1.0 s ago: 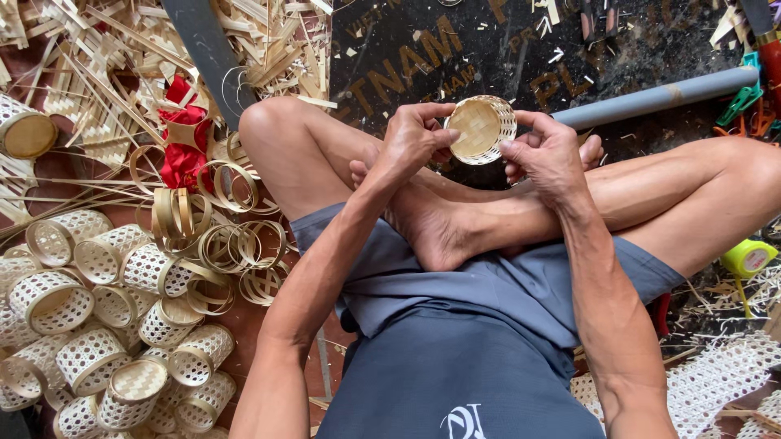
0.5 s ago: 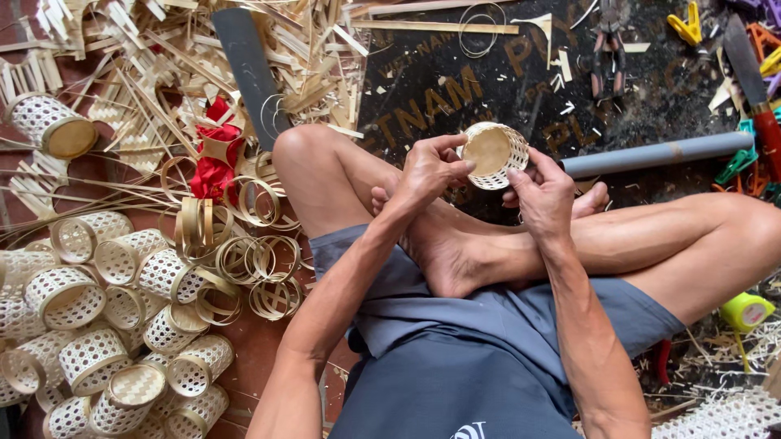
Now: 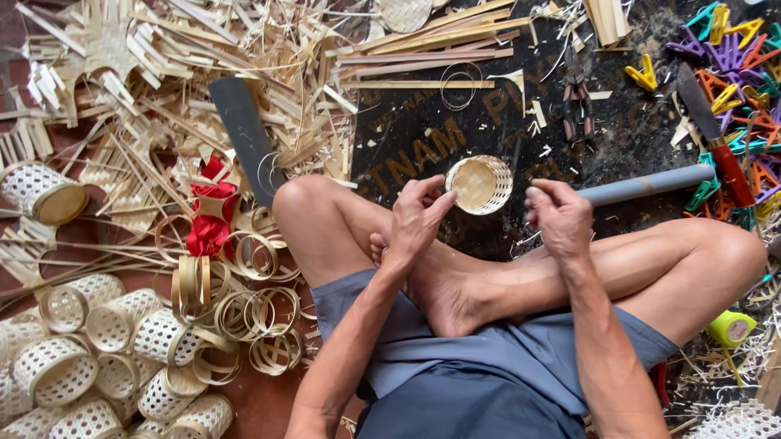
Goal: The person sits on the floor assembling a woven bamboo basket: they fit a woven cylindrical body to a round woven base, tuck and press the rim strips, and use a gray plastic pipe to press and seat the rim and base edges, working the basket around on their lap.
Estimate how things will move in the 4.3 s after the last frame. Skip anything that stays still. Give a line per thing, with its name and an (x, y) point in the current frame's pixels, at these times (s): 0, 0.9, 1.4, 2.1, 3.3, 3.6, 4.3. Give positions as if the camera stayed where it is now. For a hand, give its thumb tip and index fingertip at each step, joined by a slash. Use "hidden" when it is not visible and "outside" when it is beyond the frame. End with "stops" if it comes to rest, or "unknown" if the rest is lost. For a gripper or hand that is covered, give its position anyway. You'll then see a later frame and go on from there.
gray plastic pipe: (642, 185) (642, 185) (642, 185) (642, 185) (583, 163) (583, 154) (413, 240)
left hand: (451, 194)/(443, 177) (430, 209)/(430, 201) (423, 216)/(427, 206) (425, 204)/(428, 194) (459, 254)/(462, 247) (463, 237)/(465, 228) (375, 208)/(412, 186)
right hand: (531, 190)/(531, 181) (736, 242)/(743, 238) (740, 193)/(742, 195) outside/(764, 136) (584, 188)/(604, 159) (571, 185)/(596, 157) (476, 8)/(487, 26)

